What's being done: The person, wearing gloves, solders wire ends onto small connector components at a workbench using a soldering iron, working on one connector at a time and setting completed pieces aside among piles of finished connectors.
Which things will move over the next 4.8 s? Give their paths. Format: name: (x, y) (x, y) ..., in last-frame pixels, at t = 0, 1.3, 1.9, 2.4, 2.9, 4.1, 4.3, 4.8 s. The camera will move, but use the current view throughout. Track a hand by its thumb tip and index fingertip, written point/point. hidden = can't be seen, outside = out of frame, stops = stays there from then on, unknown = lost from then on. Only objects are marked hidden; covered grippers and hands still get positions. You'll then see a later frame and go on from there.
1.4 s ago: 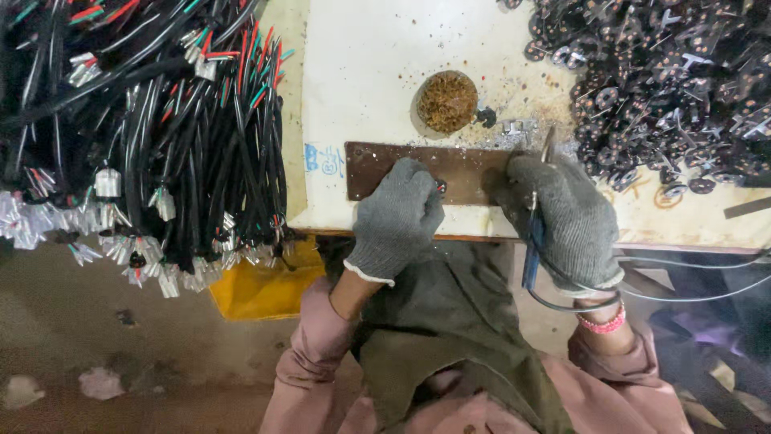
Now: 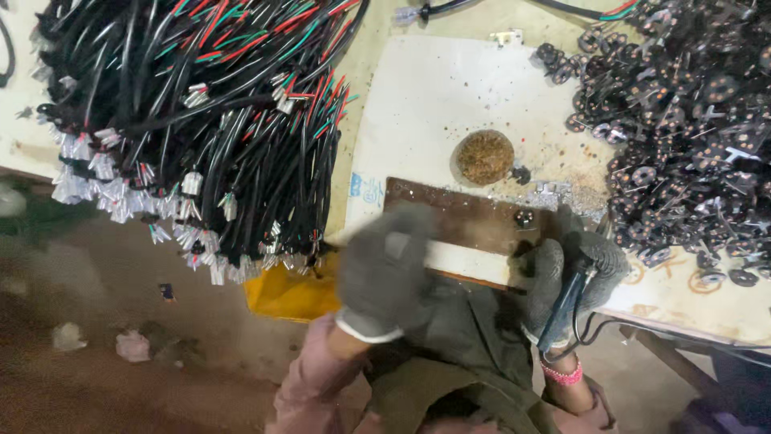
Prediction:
soldering iron with blue handle: (576, 287) (539, 307) (519, 317) (554, 303) (547, 276) (548, 308) (546, 309) (543, 314)
black cable with red and green wires: hidden (473, 276) (469, 267) (478, 281) (450, 200) (490, 240) (491, 240) hidden
small round black connector: (524, 219) (524, 219) (524, 219) (524, 219) (522, 227) (500, 230) stops
left hand: (439, 262)/(439, 221) (467, 280)/(469, 269) (464, 277)/(462, 266) (474, 289)/(478, 279) (472, 196)/(463, 190) (490, 250)/(487, 237) (489, 250)/(488, 238) (494, 254)/(489, 246)
right hand: (550, 245)/(578, 243) (496, 286)/(507, 273) (475, 297)/(489, 276) (499, 287)/(537, 265) (511, 243)/(547, 231) (523, 288)/(531, 275) (521, 289)/(530, 277) (514, 297)/(524, 278)

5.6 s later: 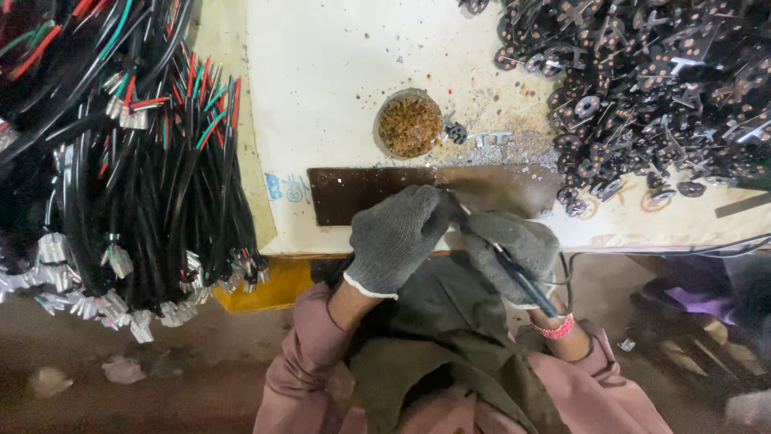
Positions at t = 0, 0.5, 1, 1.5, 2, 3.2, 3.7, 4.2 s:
soldering iron with blue handle: (500, 253) (503, 250) (502, 248) (509, 242) (544, 269) (496, 256) (499, 240) (491, 239)
black cable with red and green wires: hidden hidden hidden (416, 204) (425, 206) (413, 214) (426, 222) (421, 208)
small round black connector: (442, 190) (441, 189) (445, 191) (421, 201) (430, 202) (429, 191) stops
left hand: (444, 212)/(439, 199) (442, 202)/(438, 199) (443, 205)/(435, 199) (412, 213)/(404, 219) (432, 214)/(416, 218) (430, 198)/(417, 203) (425, 232)/(426, 222) (424, 227)/(422, 216)
right hand: (470, 242)/(476, 228) (471, 240)/(478, 223) (471, 235)/(478, 219) (499, 245)/(491, 239) (532, 239)/(526, 240) (450, 239)/(471, 220) (454, 224)/(483, 204) (450, 219)/(474, 199)

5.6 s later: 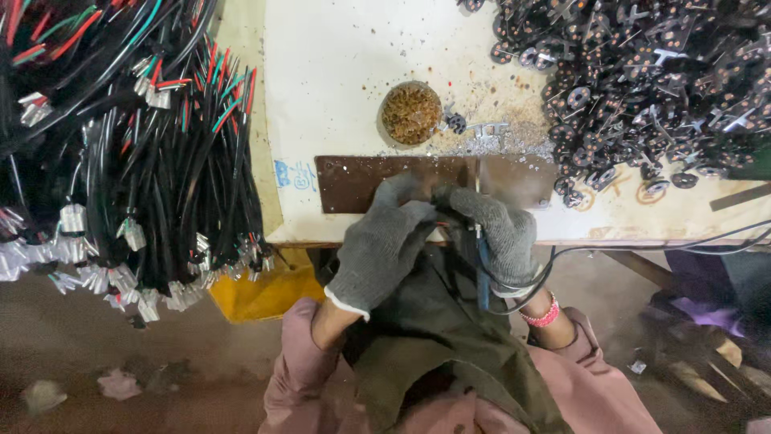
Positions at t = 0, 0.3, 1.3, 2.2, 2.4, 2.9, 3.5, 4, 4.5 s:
soldering iron with blue handle: (482, 239) (482, 238) (491, 263) (482, 269) (486, 266) (489, 262) (490, 267) (491, 270) (482, 271)
black cable with red and green wires: (435, 222) (433, 205) (430, 201) (430, 202) (433, 202) (434, 201) (434, 203) (435, 204) hidden
left hand: (425, 228)/(426, 216) (428, 210)/(424, 200) (425, 208)/(420, 200) (430, 210)/(425, 201) (431, 211)/(427, 203) (433, 213)/(428, 205) (432, 215)/(427, 209) stops
right hand: (448, 222)/(458, 200) (449, 220)/(461, 199) (472, 241)/(472, 225) (463, 254)/(465, 240) (465, 248)/(468, 239) (466, 243)/(468, 237) (471, 248)/(471, 238) (469, 254)/(470, 243) (463, 258)/(463, 242)

